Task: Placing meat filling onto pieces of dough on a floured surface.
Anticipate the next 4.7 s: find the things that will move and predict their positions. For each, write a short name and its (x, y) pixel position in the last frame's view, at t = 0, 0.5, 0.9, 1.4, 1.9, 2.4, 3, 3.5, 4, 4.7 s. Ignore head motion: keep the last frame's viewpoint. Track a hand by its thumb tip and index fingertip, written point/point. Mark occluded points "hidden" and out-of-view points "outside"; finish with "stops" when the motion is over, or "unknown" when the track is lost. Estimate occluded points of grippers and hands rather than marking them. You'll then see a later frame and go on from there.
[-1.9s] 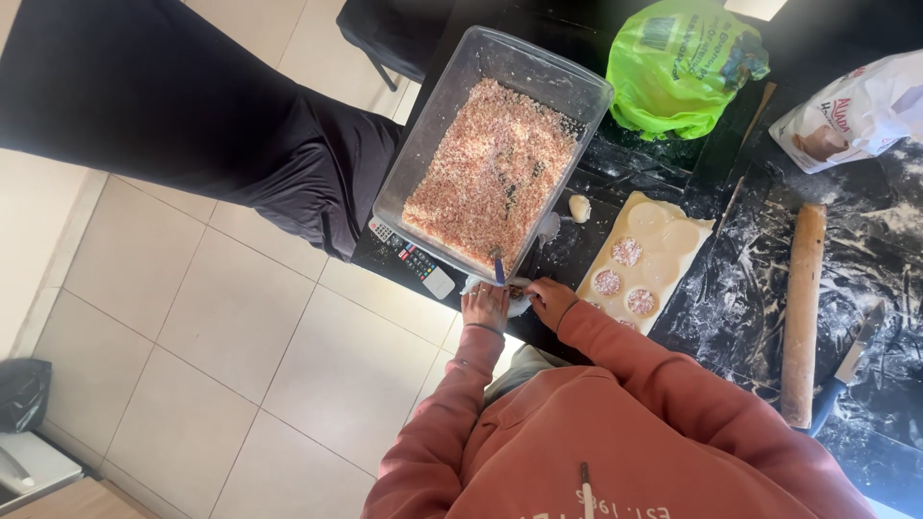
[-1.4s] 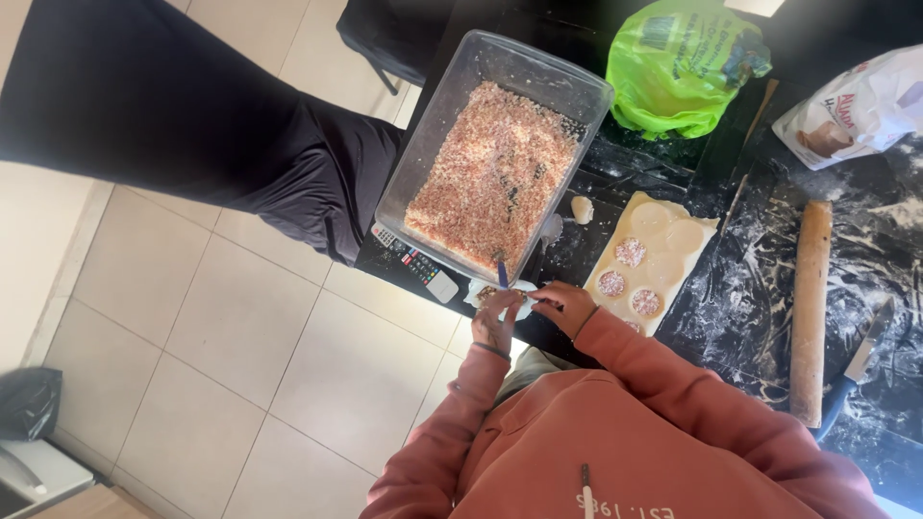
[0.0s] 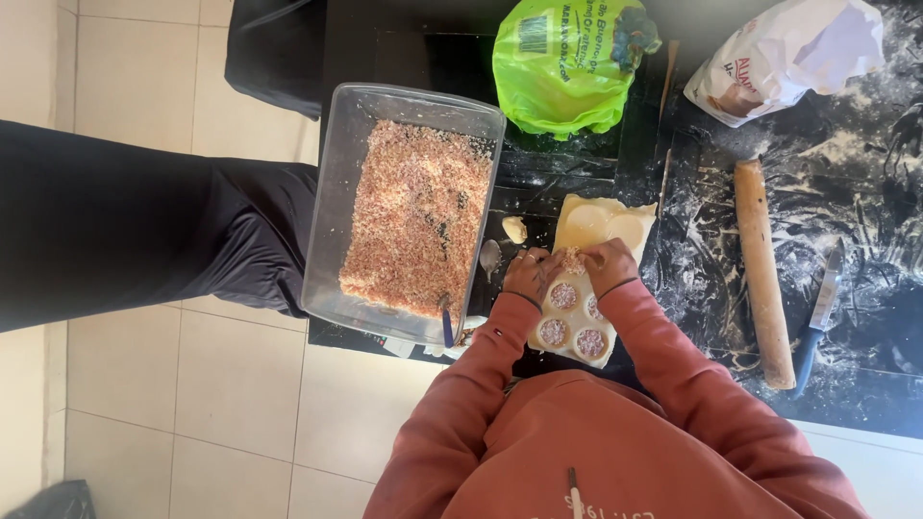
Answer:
dough sheet on ravioli mold: (591, 280) (591, 280) (591, 280) (591, 280) (589, 284) (582, 288) (578, 287) stops
left hand: (562, 269)/(565, 252) (567, 266)/(574, 254) (565, 267)/(573, 260) (561, 278)/(560, 253) (567, 297)/(567, 261) (564, 308)/(557, 265) (549, 308)/(553, 276) (555, 317)/(547, 274) (553, 319)/(545, 274) (551, 313)/(540, 269)
right hand: (582, 258)/(586, 253) (590, 272)/(582, 262) (581, 286)/(581, 252) (570, 296)/(573, 258) (586, 294)/(588, 259) (580, 303)/(580, 270) (563, 314)/(561, 283) (568, 316)/(567, 286) (553, 315)/(554, 278) (551, 311)/(551, 276)

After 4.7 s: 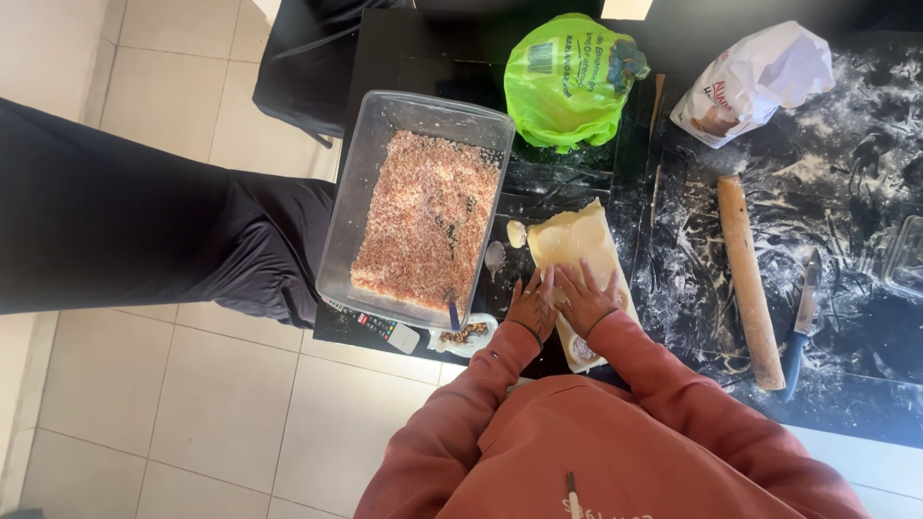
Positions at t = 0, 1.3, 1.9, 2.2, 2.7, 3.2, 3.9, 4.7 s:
left hand: (557, 307)/(548, 264) (571, 307)/(567, 267) (573, 303)/(566, 265) (565, 307)/(561, 267) (553, 305)/(553, 264) (553, 307)/(559, 270) (549, 298)/(549, 257) (554, 305)/(555, 263)
right hand: (558, 305)/(558, 272) (577, 302)/(570, 272) (572, 305)/(568, 273) (583, 304)/(575, 282) (587, 301)/(572, 272) (589, 300)/(577, 270) (584, 303)/(564, 276) (594, 304)/(584, 275)

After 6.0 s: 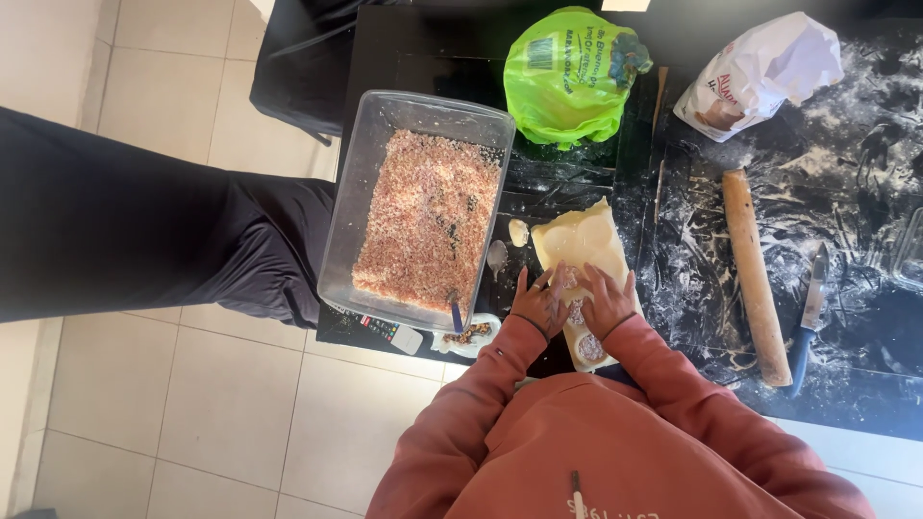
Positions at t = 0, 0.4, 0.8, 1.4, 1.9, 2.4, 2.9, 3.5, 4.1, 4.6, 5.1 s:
dough sheet on ravioli mold: (587, 284) (587, 284) (587, 284) (589, 285) (587, 284) (586, 288) (592, 282) (591, 273) (587, 273) (587, 272) (599, 264)
left hand: (564, 303)/(560, 259) (576, 305)/(566, 261) (562, 288)/(554, 259) (562, 305)/(564, 271) (569, 304)/(561, 271) (568, 316)/(559, 278) (569, 310)/(561, 266) (566, 302)/(564, 265) (560, 297)/(560, 261) (560, 293)/(556, 255) (566, 304)/(559, 263)
right hand: (586, 300)/(585, 266) (580, 304)/(573, 270) (581, 305)/(568, 273) (575, 305)/(572, 279) (576, 304)/(575, 277) (576, 302)/(571, 273) (572, 294)/(568, 261) (568, 292)/(564, 267) (562, 291)/(558, 263) (557, 290)/(557, 260) (563, 300)/(566, 266)

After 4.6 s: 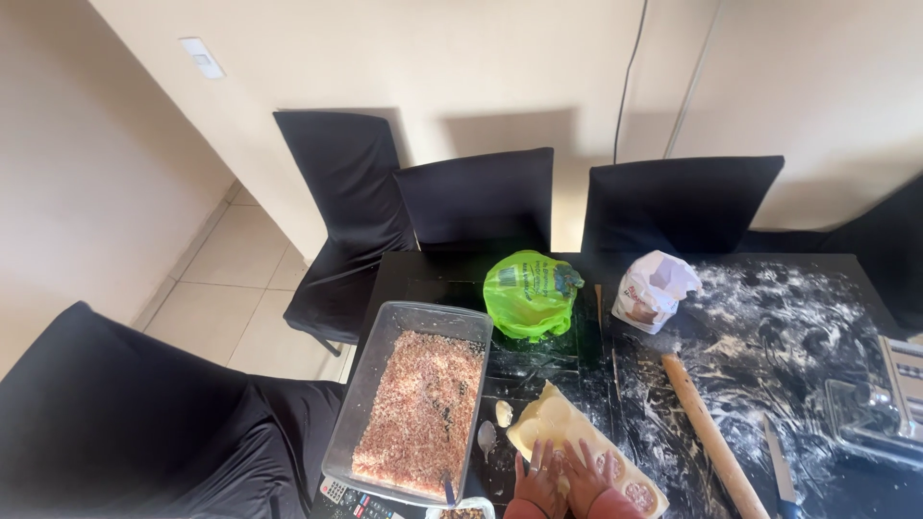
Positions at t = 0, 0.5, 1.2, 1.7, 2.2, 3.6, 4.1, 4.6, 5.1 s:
dough sheet on ravioli mold: (586, 457) (597, 442) stops
left hand: (568, 488)/(557, 448) (575, 498)/(561, 455) (567, 481)/(561, 447) (577, 468)/(570, 446) (573, 460)/(567, 432) (579, 494)/(570, 447) stops
right hand: (566, 490)/(560, 456) (573, 498)/(568, 459) (571, 485)/(563, 453) (575, 486)/(568, 456) (571, 463)/(566, 438) (596, 482)/(576, 459) (594, 475)/(583, 454) (590, 472)/(579, 450) (589, 476)/(575, 452)

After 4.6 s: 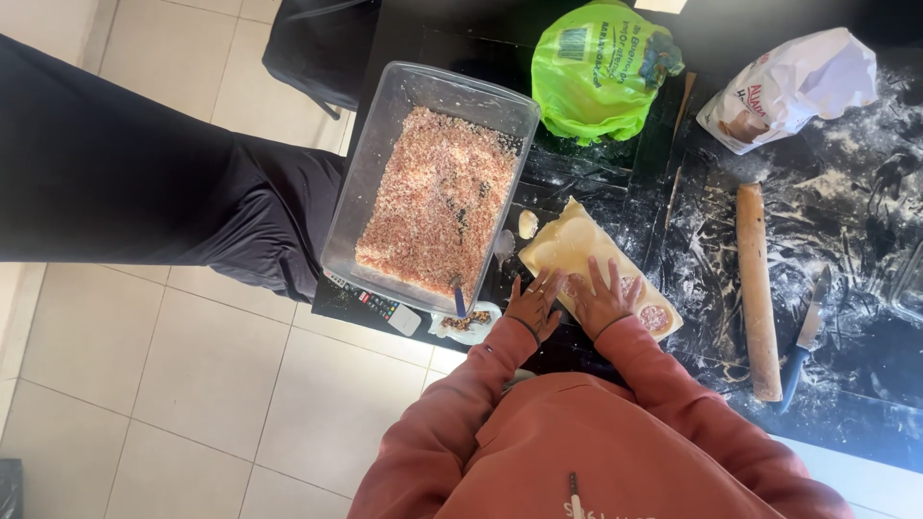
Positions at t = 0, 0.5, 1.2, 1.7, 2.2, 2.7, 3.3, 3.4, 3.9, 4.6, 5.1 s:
right hand: (577, 302)/(574, 279) (576, 304)/(569, 281) (578, 307)/(575, 288) (576, 305)/(579, 286) (583, 306)/(576, 279) (589, 307)/(581, 286) (584, 310)/(575, 293) (584, 310)/(575, 291) (581, 306)/(572, 286) (575, 303)/(575, 282) (584, 313)/(573, 299)

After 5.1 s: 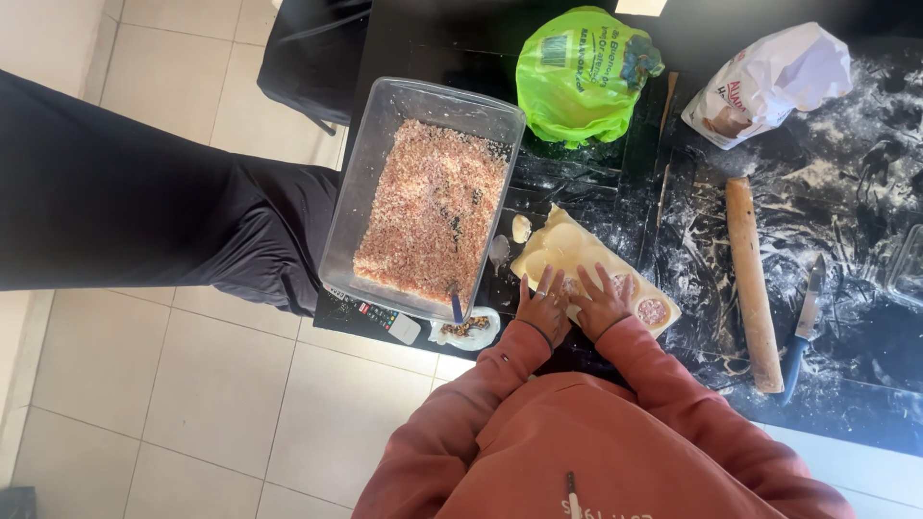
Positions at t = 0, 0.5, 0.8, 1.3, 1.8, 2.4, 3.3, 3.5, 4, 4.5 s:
left hand: (563, 316)/(568, 292) (563, 320)/(568, 286) (563, 320)/(568, 283) (563, 320)/(565, 283) (566, 321)/(569, 287) (566, 316)/(564, 282) (568, 317)/(564, 283) (569, 319)/(566, 285) (495, 313)/(488, 278) (422, 330)/(395, 294)
right hand: (582, 315)/(570, 302) (583, 311)/(575, 296) (582, 310)/(573, 291) (578, 310)/(572, 286) (579, 309)/(573, 286) (582, 307)/(573, 281) (578, 309)/(569, 289) (576, 305)/(573, 294) (508, 277)/(498, 272) (444, 304)/(441, 308)

